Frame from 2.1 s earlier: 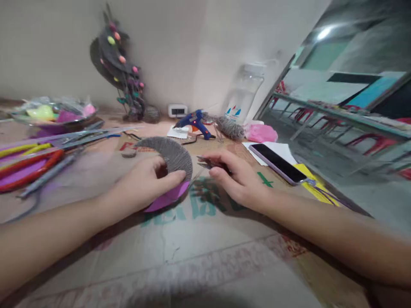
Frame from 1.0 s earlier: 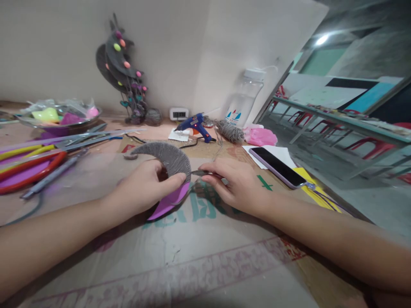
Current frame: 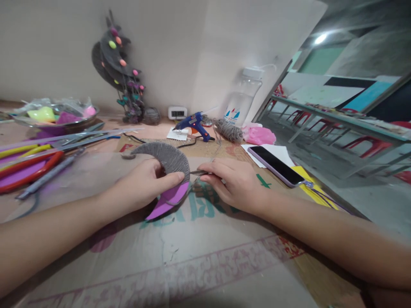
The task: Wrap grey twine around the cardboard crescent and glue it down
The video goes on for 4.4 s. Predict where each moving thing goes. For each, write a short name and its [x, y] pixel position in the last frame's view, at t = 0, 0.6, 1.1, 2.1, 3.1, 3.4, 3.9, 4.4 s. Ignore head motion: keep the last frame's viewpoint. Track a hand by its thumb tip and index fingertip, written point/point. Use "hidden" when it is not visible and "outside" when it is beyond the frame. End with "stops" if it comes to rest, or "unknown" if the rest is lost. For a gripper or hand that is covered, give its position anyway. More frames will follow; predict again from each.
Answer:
left hand: [185, 174]/[170, 187] [185, 175]/[173, 186] [185, 175]/[174, 188] [186, 174]/[171, 187] [186, 175]/[177, 187] [186, 174]/[176, 187] [189, 179]/[178, 191] [189, 184]/[176, 194]
right hand: [205, 177]/[200, 171] [204, 179]/[199, 172] [203, 179]/[198, 173] [203, 178]/[199, 171] [207, 177]/[200, 168] [205, 179]/[200, 170] [205, 182]/[198, 172] [205, 185]/[201, 179]

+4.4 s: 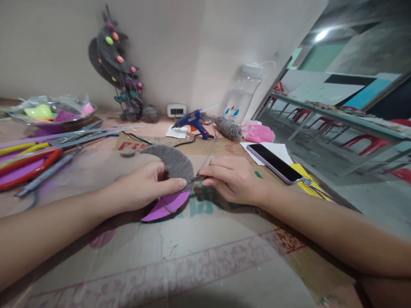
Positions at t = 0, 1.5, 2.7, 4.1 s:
small pink thread snips: [206, 177] [204, 175] [207, 168] [211, 164]
left hand: [188, 182]/[175, 191] [187, 176]/[181, 187] [186, 172]/[173, 184] [187, 169]/[165, 182]
right hand: [204, 182]/[199, 176] [203, 179]/[197, 171] [195, 173]/[196, 180] [198, 166]/[202, 175]

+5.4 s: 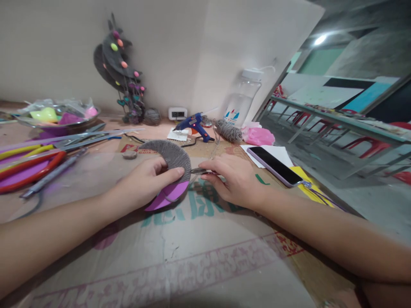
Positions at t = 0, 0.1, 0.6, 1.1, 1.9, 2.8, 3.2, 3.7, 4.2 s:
left hand: [185, 168]/[172, 182] [185, 169]/[171, 181] [186, 171]/[178, 182] [186, 171]/[174, 184] [190, 178]/[188, 184] [190, 173]/[188, 180] [190, 172]/[183, 184] [190, 175]/[192, 181] [191, 172]/[192, 180]
right hand: [204, 176]/[201, 168] [204, 176]/[201, 168] [204, 176]/[201, 170] [203, 178]/[199, 170] [195, 175]/[197, 180] [208, 178]/[202, 169] stops

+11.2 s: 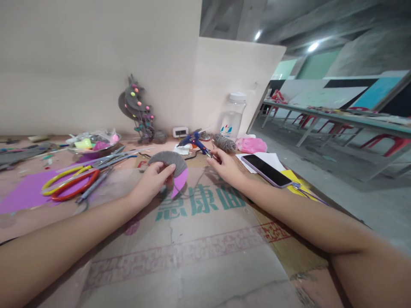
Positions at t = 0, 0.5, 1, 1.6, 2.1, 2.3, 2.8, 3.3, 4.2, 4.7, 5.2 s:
small pink thread snips: [214, 157] [223, 172] stops
blue hot glue gun: [194, 140] [194, 140] [192, 140] [204, 137] [206, 164] [207, 177] [205, 180] [203, 180] [204, 179] [204, 177] [206, 175]
right hand: [208, 159]/[208, 155] [214, 157]/[215, 160] [192, 150]/[196, 143] [197, 147]/[196, 149] unknown

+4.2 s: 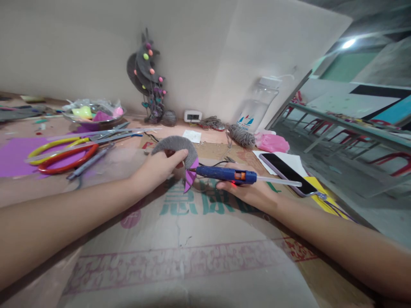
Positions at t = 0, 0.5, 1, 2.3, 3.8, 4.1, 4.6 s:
blue hot glue gun: [225, 175] [227, 172] [229, 170] [231, 164] [210, 127] stops
right hand: [216, 184]/[222, 181] [216, 179]/[225, 179] [218, 174]/[217, 172] [220, 171]/[220, 167] [217, 133]/[219, 128] [206, 167]/[210, 170] [197, 194]/[196, 183]

